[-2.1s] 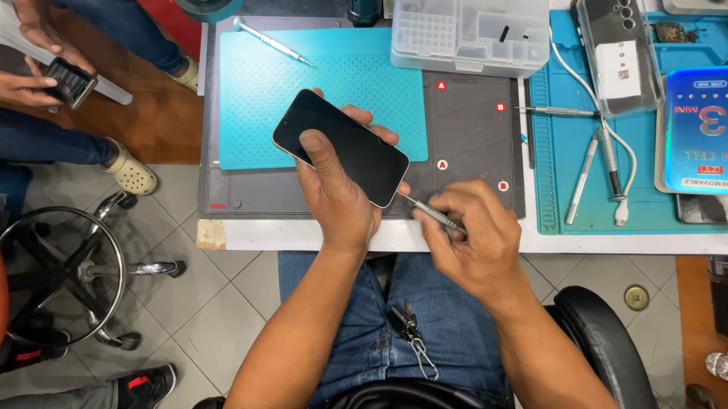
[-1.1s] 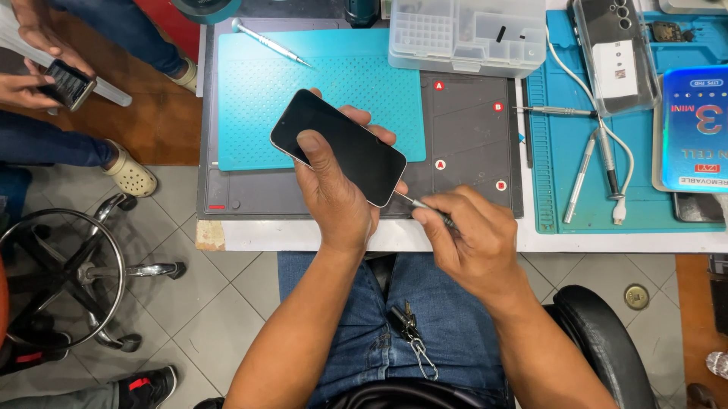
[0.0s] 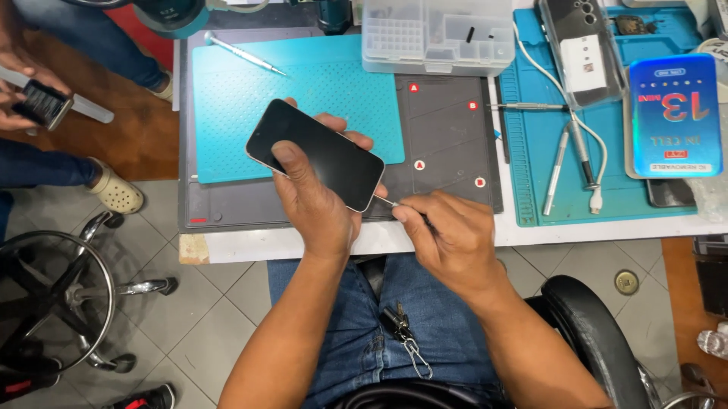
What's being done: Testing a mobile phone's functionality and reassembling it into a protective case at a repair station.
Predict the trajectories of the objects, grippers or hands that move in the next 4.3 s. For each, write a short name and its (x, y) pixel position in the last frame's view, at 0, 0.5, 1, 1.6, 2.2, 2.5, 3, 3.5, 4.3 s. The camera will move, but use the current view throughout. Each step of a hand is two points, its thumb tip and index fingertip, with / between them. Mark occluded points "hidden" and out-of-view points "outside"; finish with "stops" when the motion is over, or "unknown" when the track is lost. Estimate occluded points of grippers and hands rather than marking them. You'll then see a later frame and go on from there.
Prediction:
black-screen smartphone: (315, 156) (315, 154) (321, 157) (436, 95) (530, 39) (474, 110) (496, 81) (483, 43) (460, 53)
silver precision screwdriver: (406, 211) (409, 210) (542, 157) stops
left hand: (277, 149)/(289, 103) (280, 148)/(291, 104) (280, 149)/(298, 104) (405, 73)/(424, 1) (413, 75)/outside (418, 78)/outside (425, 13)/outside outside outside
right hand: (399, 207)/(403, 209) (397, 206)/(404, 205) (542, 164)/(545, 148) (422, 196)/(499, 41) (530, 83)/(521, 5) (493, 138)/(452, 79) (499, 123)/(482, 42) (477, 84)/(474, 13) (465, 94)/(458, 25)

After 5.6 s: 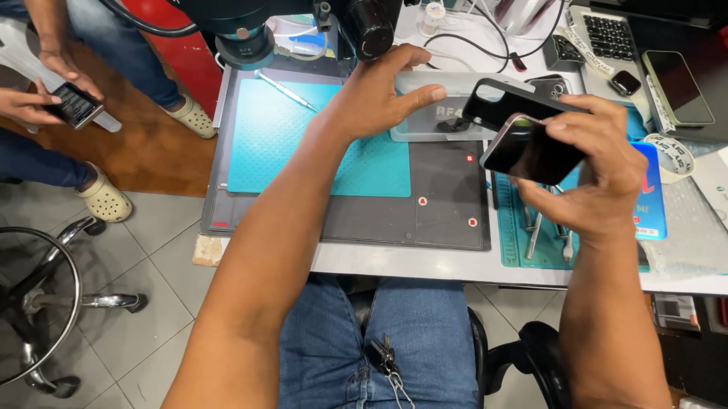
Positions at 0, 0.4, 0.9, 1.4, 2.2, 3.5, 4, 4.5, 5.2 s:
black-screen smartphone: (532, 150) (532, 121) (555, 140) (480, 167) (468, 151) (457, 174) (441, 148) (455, 141) (560, 125)
black protective phone case: (514, 108) (499, 97) (504, 128) (428, 139) (439, 138) (459, 171) (444, 146) (458, 138) (565, 124)
left hand: (439, 93)/(426, 60) (439, 121)/(437, 65) (447, 140)/(453, 59) (408, 121)/(414, 129) (422, 126)/(440, 123) (441, 156)/(442, 166) (418, 126)/(427, 143) (425, 128)/(434, 142) (439, 140)/(454, 75)
right hand: (518, 162)/(554, 132) (506, 159)/(560, 104) (527, 188)/(573, 123) (445, 190)/(516, 145) (438, 165)/(510, 115) (473, 162)/(481, 142) (457, 186)/(464, 174) (457, 191)/(485, 158) (537, 172)/(594, 145)

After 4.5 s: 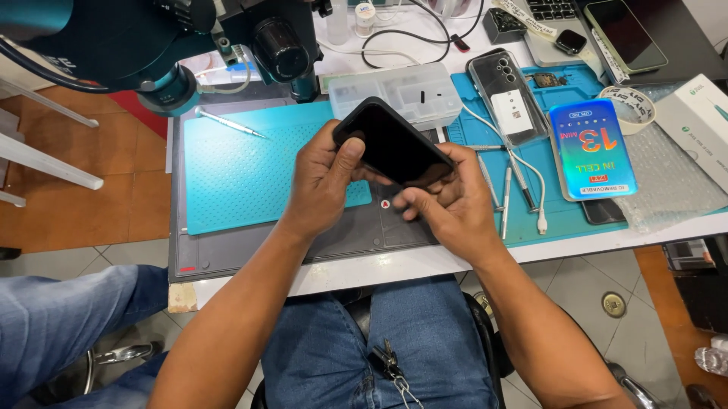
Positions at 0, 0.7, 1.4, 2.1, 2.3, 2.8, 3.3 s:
black-screen smartphone: (392, 143) (498, 104) (490, 114) (396, 110) (396, 109) hidden hidden
black protective phone case: (391, 142) (498, 104) (490, 116) (396, 111) (396, 110) hidden hidden
clear plastic organizer box: (398, 95) (398, 95) (394, 107) (393, 108) (396, 110) (397, 111) (391, 113)
left hand: (355, 139)/(370, 149) (384, 142)/(384, 76) (359, 73)/(358, 55) (346, 58)/(355, 77) (355, 70)/(359, 67) (368, 144)/(370, 88) (372, 146)/(373, 96)
right hand: (409, 191)/(429, 153) (486, 155)/(537, 117) (535, 131)/(542, 92) (429, 114)/(429, 92) (428, 115)/(436, 107) (515, 136)/(530, 124) (401, 163)/(404, 83)

